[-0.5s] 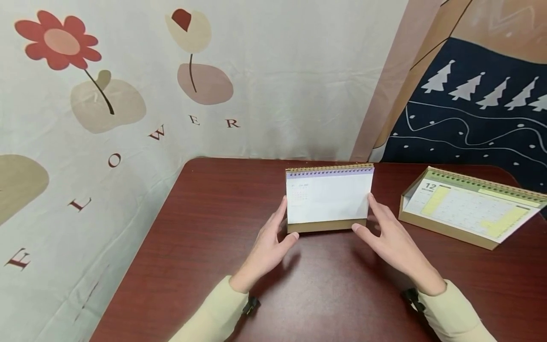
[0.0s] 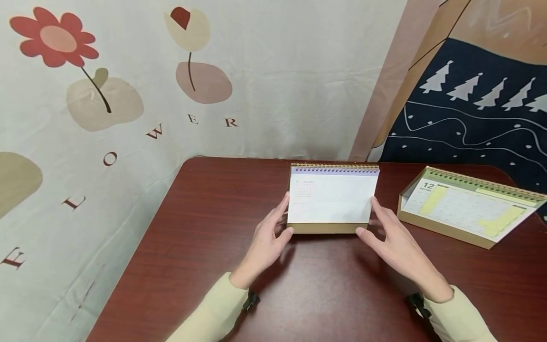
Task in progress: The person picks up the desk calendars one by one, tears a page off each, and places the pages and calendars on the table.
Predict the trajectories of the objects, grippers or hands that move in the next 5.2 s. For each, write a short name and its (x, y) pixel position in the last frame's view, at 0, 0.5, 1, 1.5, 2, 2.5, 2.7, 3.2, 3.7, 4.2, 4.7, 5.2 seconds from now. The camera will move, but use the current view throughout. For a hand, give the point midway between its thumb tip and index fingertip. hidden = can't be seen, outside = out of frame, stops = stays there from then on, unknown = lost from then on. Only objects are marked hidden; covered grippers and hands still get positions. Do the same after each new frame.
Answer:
white and purple calendar page: (332, 197) (333, 196) (333, 197) (334, 194) (338, 194) (342, 195) stops
left hand: (283, 212) (283, 210) (284, 209) (287, 208) (291, 208) (296, 214) (296, 214) (296, 214) (294, 214) stops
right hand: (358, 212) (359, 213) (360, 209) (332, 210) (314, 216) (311, 212) (312, 211) (315, 211) stops

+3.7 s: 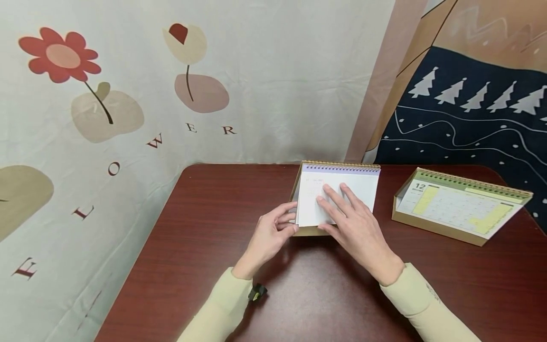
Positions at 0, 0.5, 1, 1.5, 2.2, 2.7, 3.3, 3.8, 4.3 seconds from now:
right hand: (312, 214) (314, 214) (315, 213) (314, 214) (317, 218) (321, 218) stops

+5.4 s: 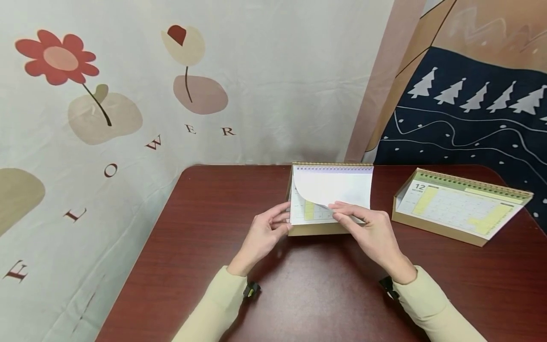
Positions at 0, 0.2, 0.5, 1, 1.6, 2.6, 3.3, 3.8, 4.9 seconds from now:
white and purple calendar page: (332, 189) (330, 188) (328, 189) (328, 188) (332, 191) (337, 189) (341, 188) (346, 183) (356, 184)
right hand: (327, 216) (327, 215) (326, 215) (328, 211) (329, 210) (345, 205) (358, 188) (363, 177) (372, 171)

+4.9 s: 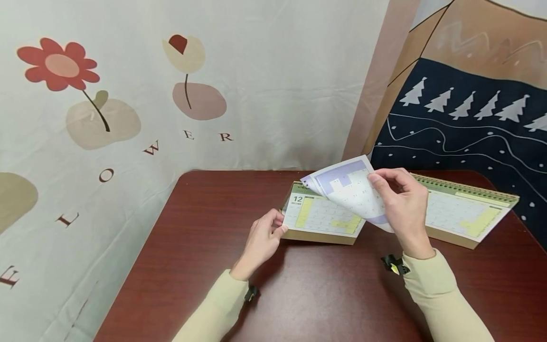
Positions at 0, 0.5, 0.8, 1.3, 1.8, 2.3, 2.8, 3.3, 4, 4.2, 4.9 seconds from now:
spiral desk calendar: (324, 213) (314, 211) (307, 213) (284, 199) stops
white and purple calendar page: (351, 188) (392, 173) (404, 169) (425, 163) (381, 190) (357, 204) (334, 221) (321, 238) (319, 252) (323, 253) (319, 263)
left hand: (279, 226) (267, 227) (255, 228) (244, 221) stops
right hand: (367, 175) (425, 158) unknown

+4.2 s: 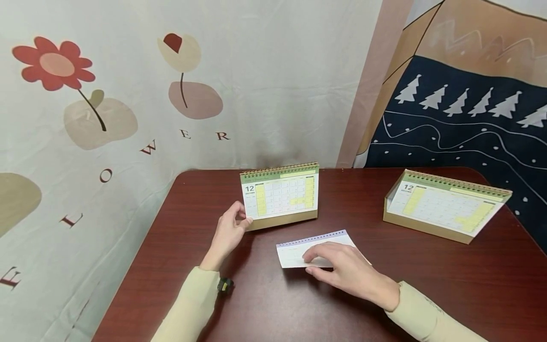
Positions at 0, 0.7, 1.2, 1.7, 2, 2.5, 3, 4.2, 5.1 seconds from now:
white and purple calendar page: (320, 251) (316, 261) (316, 259) (314, 259) stops
left hand: (241, 220) (241, 219) (242, 220) (241, 219) (244, 217) (244, 213) (244, 211) (297, 215) (365, 215)
right hand: (300, 267) (291, 280) (295, 303) (296, 308) (295, 309) (296, 310) (306, 279) (516, 193) (508, 195)

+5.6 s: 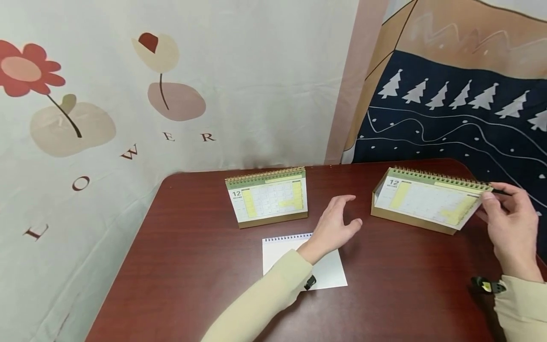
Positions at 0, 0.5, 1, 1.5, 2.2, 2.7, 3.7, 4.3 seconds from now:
spiral desk calendar: (429, 199) (423, 200) (410, 204) (396, 204) (390, 203) (387, 206) stops
left hand: (350, 209) (345, 210) (339, 209) (336, 211) (336, 212) (338, 215) stops
right hand: (483, 187) (473, 187) (458, 187) (447, 185) (436, 184) (429, 180) (392, 198) (358, 215)

